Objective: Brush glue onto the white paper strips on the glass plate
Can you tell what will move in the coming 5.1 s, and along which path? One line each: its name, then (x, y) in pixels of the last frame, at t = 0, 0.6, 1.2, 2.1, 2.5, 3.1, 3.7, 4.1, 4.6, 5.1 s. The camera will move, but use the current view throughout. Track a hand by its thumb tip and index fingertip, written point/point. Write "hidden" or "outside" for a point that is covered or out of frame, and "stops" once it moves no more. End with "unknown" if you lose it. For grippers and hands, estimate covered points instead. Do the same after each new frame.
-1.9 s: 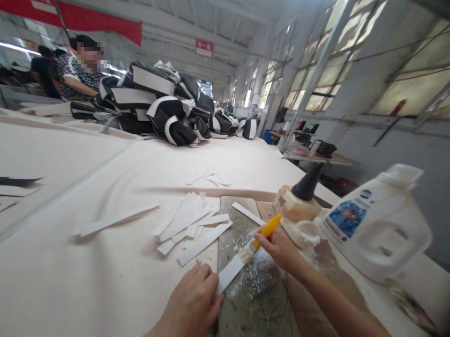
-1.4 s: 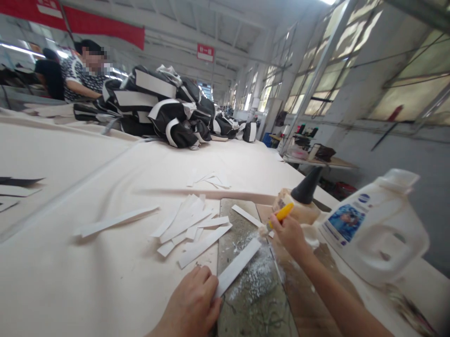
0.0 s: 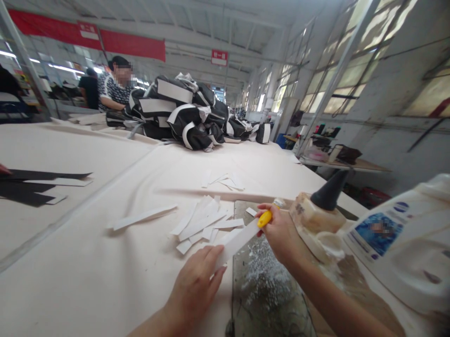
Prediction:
yellow-handled glue brush: (269, 214) (270, 218) (279, 234) (307, 277) (386, 246) (384, 249) (311, 230) (298, 228) (292, 231) (269, 262)
white paper strip: (238, 242) (209, 230) (207, 238) stops
white paper strip: (255, 213) (255, 213) (257, 227) (265, 265) (275, 266) (272, 268) (272, 264) (271, 264) (269, 265) (257, 275)
left hand: (220, 264)/(223, 248) (216, 257)/(219, 245) (227, 275)/(232, 266) (234, 294)/(237, 271) (241, 289)/(247, 275) (248, 293)/(251, 288) (254, 308)/(249, 300) (256, 311)/(250, 299) (256, 313)/(251, 297) (247, 297)/(250, 283)
right hand: (259, 221)/(258, 208) (272, 222)/(263, 218) unknown

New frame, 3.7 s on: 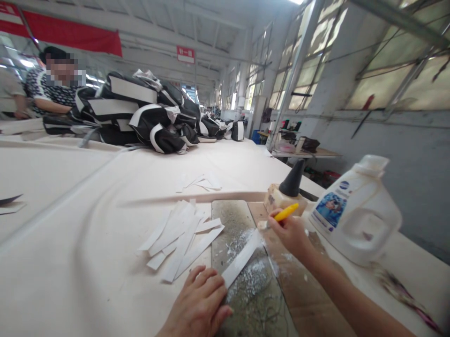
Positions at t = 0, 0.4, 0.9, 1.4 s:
yellow-handled glue brush: (278, 217) (269, 218) (263, 222) (246, 256)
white paper strip: (241, 259) (240, 259) (237, 261) (227, 274)
left hand: (231, 305)/(226, 298) (233, 307)/(227, 297) (233, 309)/(228, 295) (223, 297)/(226, 281)
right hand: (268, 220)/(267, 223) (263, 222)/(263, 225) (258, 226)/(251, 223) (250, 260)/(234, 255)

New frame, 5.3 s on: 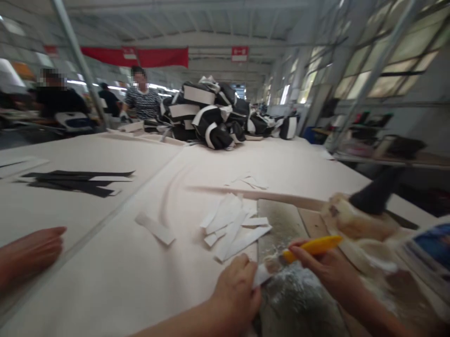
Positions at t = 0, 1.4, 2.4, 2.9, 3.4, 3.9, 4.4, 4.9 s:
yellow-handled glue brush: (302, 250) (337, 244) (275, 187) (266, 180) (311, 187) (343, 272) outside outside
white paper strip: (263, 272) (273, 264) (207, 208) stops
white paper strip: hidden hidden hidden (253, 182) (264, 214) (287, 274) hidden hidden
left hand: (256, 289)/(260, 276) (253, 282)/(260, 275) (208, 213)/(206, 204) unknown
right hand: (289, 250)/(288, 253) (323, 242)/(322, 250) (275, 192)/(270, 187) (266, 184)/(264, 184) (312, 194)/(298, 188) (339, 272)/(319, 259) outside/(434, 264) (437, 262)/(429, 277)

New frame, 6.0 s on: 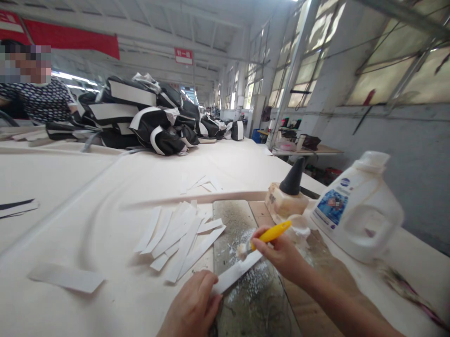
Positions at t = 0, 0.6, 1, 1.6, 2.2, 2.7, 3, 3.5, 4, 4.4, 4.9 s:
yellow-handled glue brush: (264, 239) (232, 252) (252, 216) (257, 235) (246, 234) (264, 208) (268, 205) (236, 183) (222, 183) (222, 179) (201, 210)
white paper strip: (238, 270) (222, 260) (231, 251) (228, 269) (227, 273) (233, 262) (237, 261) (176, 216) (163, 220) (166, 223) (166, 223)
left hand: (213, 292)/(218, 287) (203, 282)/(216, 274) (216, 293)/(209, 266) (219, 301)/(218, 286) (214, 295)/(217, 292) (213, 297)/(216, 293) (209, 299)/(219, 284) (154, 243)/(157, 233) (157, 244)/(160, 235) (147, 237)/(148, 248) (139, 235)/(143, 242)
right hand: (258, 240)/(256, 243) (228, 259)/(217, 253) (242, 226)/(239, 208) (249, 235)/(243, 233) (246, 221)/(247, 231) (255, 208)/(258, 219) (261, 205)/(264, 215) (233, 186)/(229, 184) (214, 189)/(218, 187) (215, 186)/(216, 182) (203, 215)/(198, 210)

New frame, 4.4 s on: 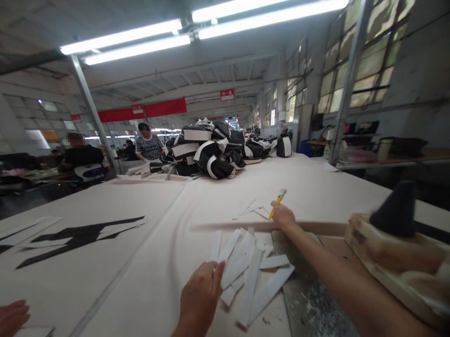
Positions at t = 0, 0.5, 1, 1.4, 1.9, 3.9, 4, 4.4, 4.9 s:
yellow-handled glue brush: (277, 204) (260, 240) (261, 237) (253, 233) (251, 230) hidden hidden (397, 310) outside
bunch of overlapping white paper strips: (238, 264) (238, 264) (238, 265) (226, 260) (151, 258) (153, 286) stops
small bunch of white paper strips: (253, 210) (253, 210) (253, 210) (253, 210) (255, 215) hidden (295, 245) stops
white paper strip: hidden hidden hidden hidden hidden hidden hidden (336, 329) (323, 329)
left hand: (217, 264)/(217, 275) (209, 260)/(212, 267) (225, 272)/(214, 255) (210, 273)/(199, 248) (132, 264)/(131, 260) outside outside outside/(303, 316) outside/(296, 329)
right hand: (270, 212)/(271, 207) (262, 245)/(256, 238) (263, 242)/(256, 233) (252, 241)/(247, 227) (251, 242)/(244, 226) unknown

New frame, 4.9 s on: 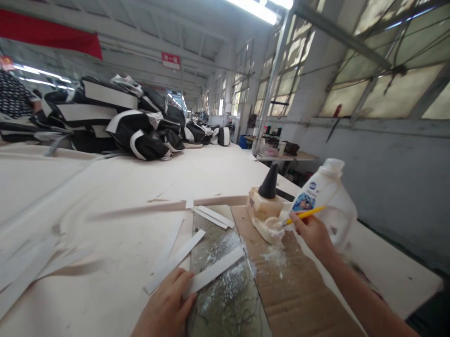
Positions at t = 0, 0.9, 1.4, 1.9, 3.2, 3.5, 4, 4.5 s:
yellow-handled glue brush: (300, 217) (305, 231) (244, 244) (258, 234) (241, 241) (231, 252) (232, 258) (237, 238)
white paper strip: (214, 271) (216, 273) (212, 277) (216, 273) (213, 268) (213, 279) (207, 285) (209, 275)
left hand: (191, 292)/(196, 279) (189, 300)/(196, 288) (188, 300)/(194, 288) (186, 297)/(193, 284) (193, 307)/(197, 293) (190, 307)/(197, 295) (190, 303)/(196, 298) (186, 298)/(191, 291)
right hand: (291, 214)/(290, 219) (291, 226)/(298, 242) (239, 244)/(239, 248) (247, 236)/(248, 239) (231, 239)/(235, 228) (228, 248)/(225, 248) (234, 245)/(233, 250) (238, 225)/(241, 235)

